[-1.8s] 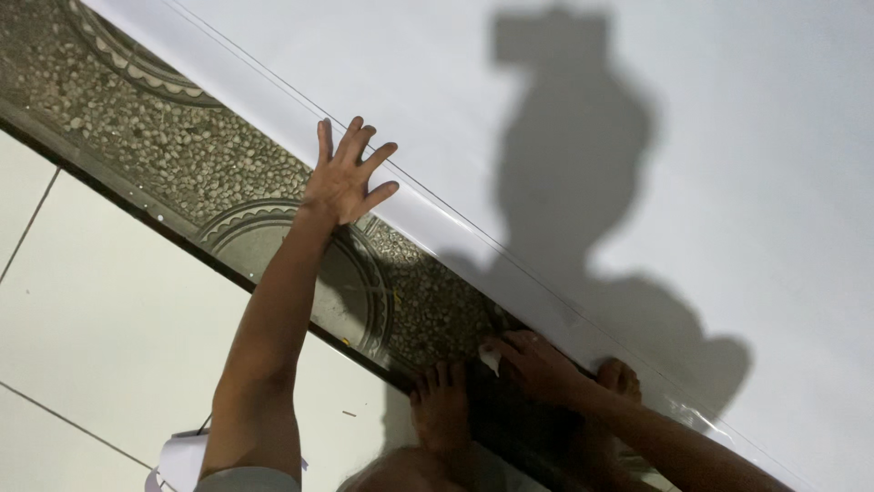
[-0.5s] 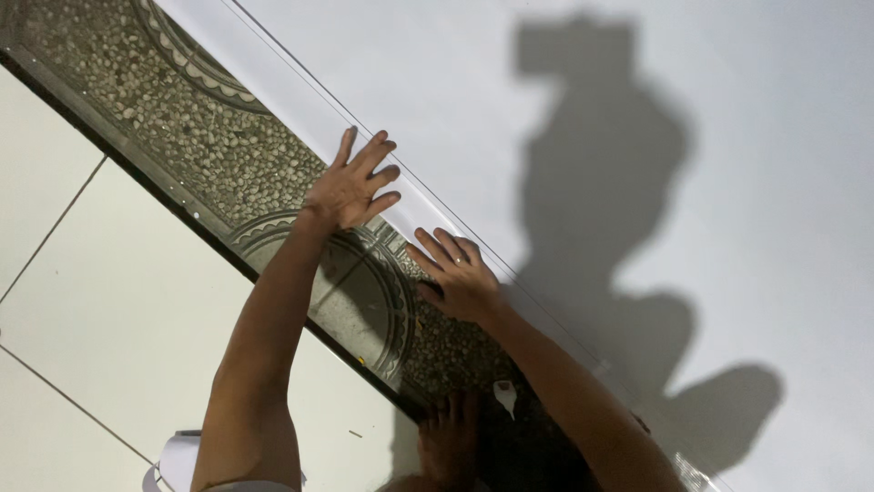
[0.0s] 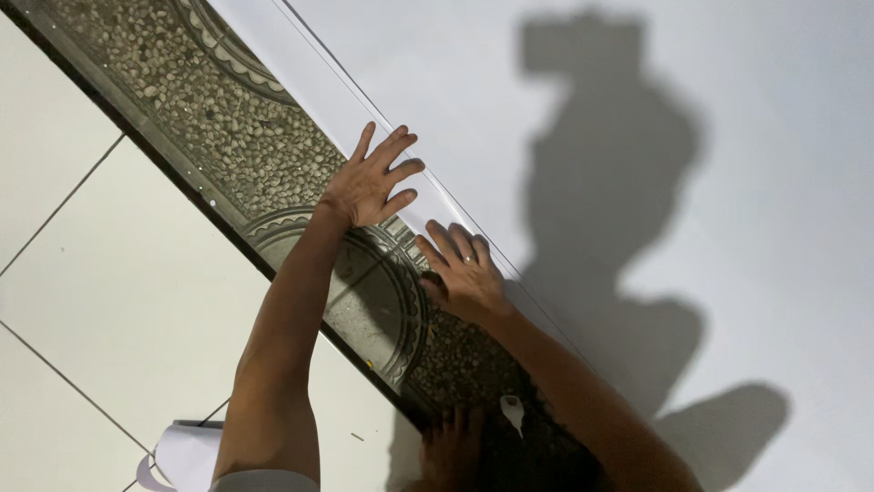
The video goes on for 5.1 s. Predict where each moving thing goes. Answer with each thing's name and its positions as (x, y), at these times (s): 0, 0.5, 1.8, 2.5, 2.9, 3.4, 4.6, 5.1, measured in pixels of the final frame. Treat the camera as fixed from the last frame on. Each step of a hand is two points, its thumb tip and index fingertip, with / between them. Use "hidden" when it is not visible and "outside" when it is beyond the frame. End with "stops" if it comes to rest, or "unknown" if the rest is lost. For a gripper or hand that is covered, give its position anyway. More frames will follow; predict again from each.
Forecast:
large white banner sheet: (628, 198) (628, 190) (658, 224) (647, 221) (631, 206) (626, 198) (632, 206) (643, 215)
left hand: (419, 197)/(422, 167) (416, 194)/(420, 167) (400, 185)/(425, 159) (403, 186)/(423, 161) (403, 189)/(421, 162) (398, 184)/(421, 165) (397, 184)/(421, 158) (405, 175)/(411, 166)
right hand: (419, 281)/(416, 238) (402, 264)/(399, 221) (431, 429)/(444, 417) (525, 375)/(520, 341) (418, 264)/(413, 224) (403, 250)/(399, 209) (384, 436)/(381, 422) (562, 374)/(521, 348)

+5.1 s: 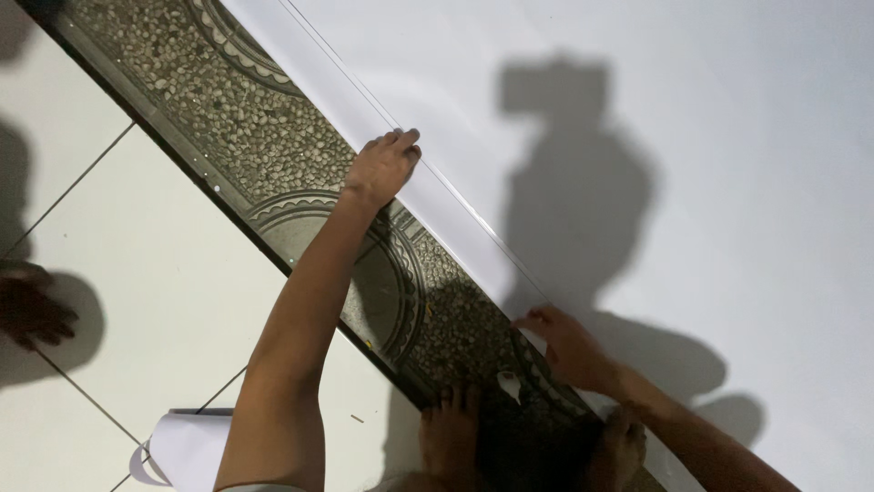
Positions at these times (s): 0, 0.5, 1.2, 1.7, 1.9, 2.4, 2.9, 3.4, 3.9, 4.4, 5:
small white glue bottle: (509, 385) (510, 395) (497, 197) (456, 174) (451, 176) (440, 183) (443, 188) (480, 225) (537, 286) (579, 335) (629, 362)
large white banner sheet: (621, 194) (619, 201) (608, 193) (607, 187) (606, 187) (604, 190) (605, 192) (612, 199) (624, 216) (632, 234) (649, 247)
left hand: (401, 164)/(407, 156) (412, 152)/(416, 148) (426, 151)/(412, 150) (412, 149)/(412, 152) (413, 150)/(413, 153) (415, 153)/(412, 152) (411, 148)/(412, 151) (410, 147)/(414, 151) (415, 149)/(416, 151) (414, 146)/(419, 154) (415, 138)/(422, 149)
right hand: (555, 344)/(515, 321) (513, 394)/(495, 382) (487, 202)/(500, 190) (455, 179)/(462, 163) (445, 182)/(447, 162) (437, 191)/(436, 175) (439, 197)/(438, 180) (480, 231)/(479, 219) (539, 295)/(531, 279) (591, 344)/(576, 332) (624, 368)/(621, 351)

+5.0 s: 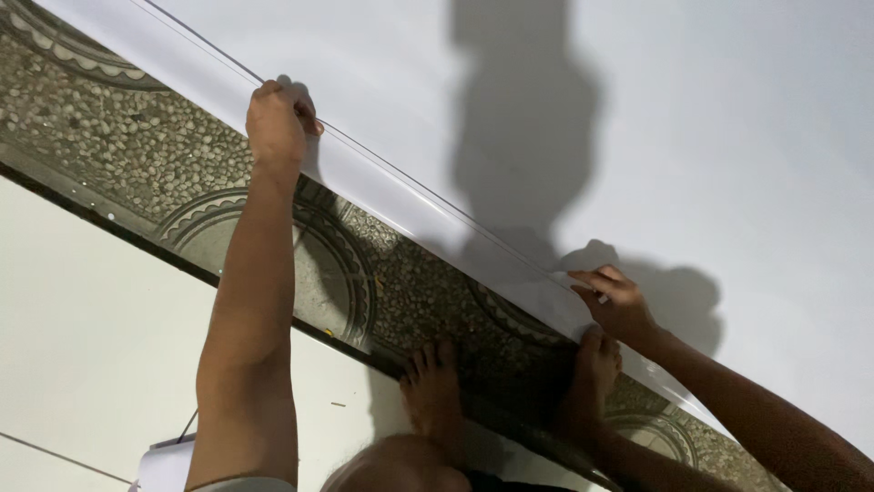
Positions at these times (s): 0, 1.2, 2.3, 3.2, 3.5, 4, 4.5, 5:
small white glue bottle: (579, 284) (599, 284) (483, 327) (488, 341) stops
large white banner sheet: (574, 164) (576, 176) (574, 169) (572, 175) (570, 166) (566, 164) (544, 148) (528, 134)
left hand: (298, 106)/(308, 117) (299, 123)/(308, 121) (309, 127)/(299, 114) (298, 133)/(303, 119) (297, 123)/(304, 116) (315, 131)/(308, 126) (322, 139)/(316, 130) (324, 157)/(317, 132)
right hand: (576, 291)/(570, 275) (601, 290)/(593, 278) (493, 329)/(483, 321) (508, 328)/(496, 277) (500, 314)/(489, 272) (447, 286)/(439, 235) (352, 226)/(344, 170) (326, 208)/(322, 150)

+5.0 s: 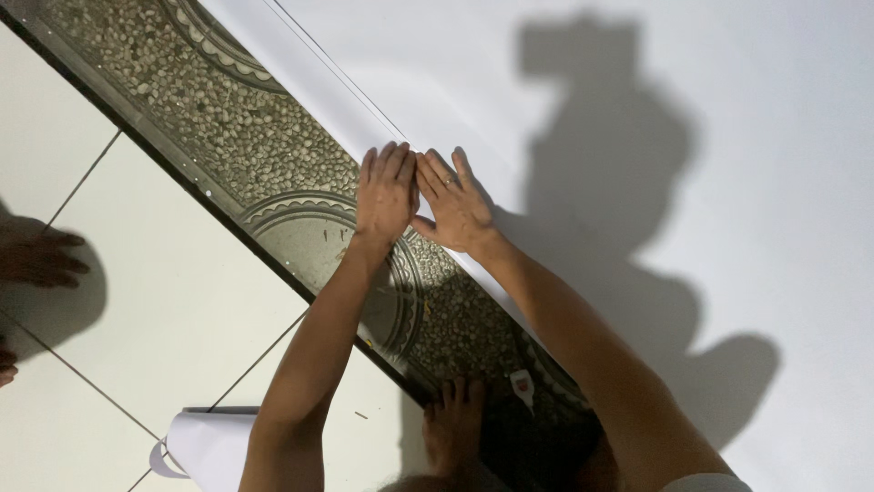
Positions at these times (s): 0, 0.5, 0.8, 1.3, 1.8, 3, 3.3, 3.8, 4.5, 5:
large white banner sheet: (619, 194) (619, 188) (623, 193) (646, 205) (663, 226) (661, 242) (657, 245) (654, 247) (656, 240) (659, 231)
left hand: (413, 175)/(413, 151) (438, 185)/(415, 152) (449, 195)/(424, 159) (468, 219)/(443, 178) (497, 265)/(509, 241) (567, 349)/(578, 311) (580, 369)/(604, 334) (582, 375)/(600, 335) (575, 376)/(592, 339) (548, 355)/(566, 328)
right hand: (405, 222)/(413, 168) (428, 247)/(436, 192) (439, 256)/(446, 202) (485, 310)/(489, 257) (495, 318)/(500, 264) (569, 389)/(577, 335) (573, 398)/(584, 343) (590, 414)/(598, 360) (597, 420)/(602, 368) (626, 427)/(618, 388)

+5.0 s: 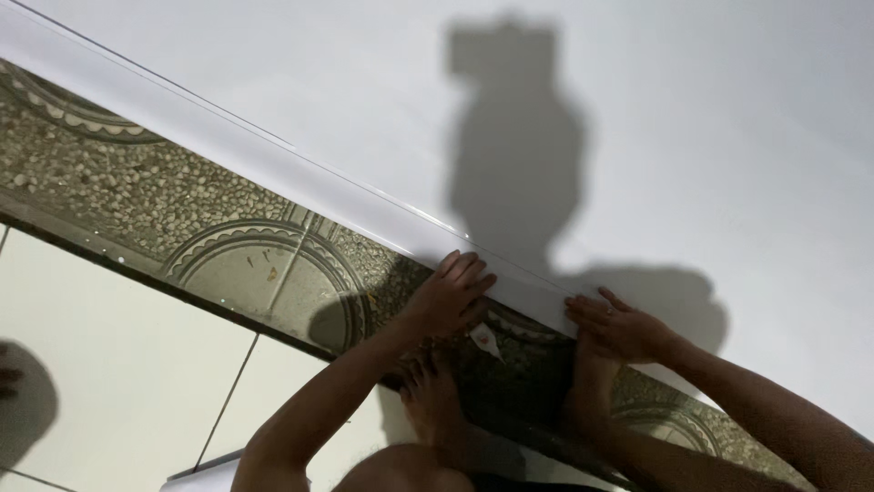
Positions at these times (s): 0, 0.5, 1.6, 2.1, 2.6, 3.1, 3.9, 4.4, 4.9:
small white glue bottle: (485, 339) (485, 339) (415, 251) (409, 241) (413, 232) (392, 213) (316, 162) (246, 129) (177, 86)
large white banner sheet: (546, 161) (552, 148) (498, 136) stops
left hand: (488, 306)/(495, 276) (459, 281)/(456, 253) (380, 222)/(367, 194) (343, 198)/(333, 175) (323, 185)/(316, 168) (320, 186)/(311, 169) (303, 189)/(300, 161) (223, 151)/(201, 107) (148, 88)/(126, 45)
right hand: (587, 349)/(567, 316) (545, 335)/(526, 315) (398, 252)/(394, 245) (393, 243)/(386, 214) (395, 240)/(389, 216) (375, 225)/(365, 207) (300, 170)/(287, 157) (216, 131)/(195, 107) (124, 85)/(104, 53)

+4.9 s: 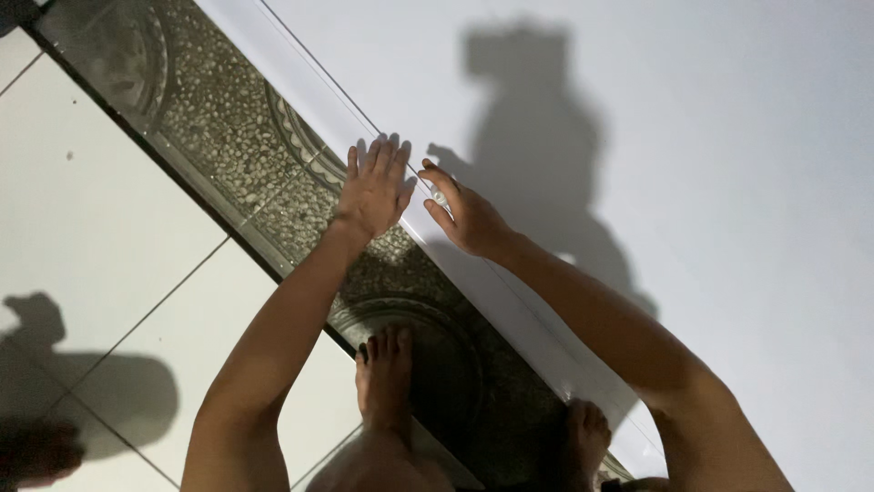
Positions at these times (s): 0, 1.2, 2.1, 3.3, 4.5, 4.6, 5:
small white glue bottle: (438, 197) (368, 131) hidden (387, 279) stops
large white banner sheet: (601, 205) (558, 165) (562, 182) (567, 208) (545, 186) stops
left hand: (413, 189)/(407, 149) (348, 109)/(340, 60) (374, 152)/(376, 117) (373, 148)/(377, 121) (336, 130)/(354, 113) (333, 128)/(353, 112) (328, 121)/(350, 108)
right hand: (426, 205)/(421, 175) (357, 126)/(360, 98) (387, 217)/(381, 191) (458, 328)/(460, 290) (335, 195)/(322, 150) stops

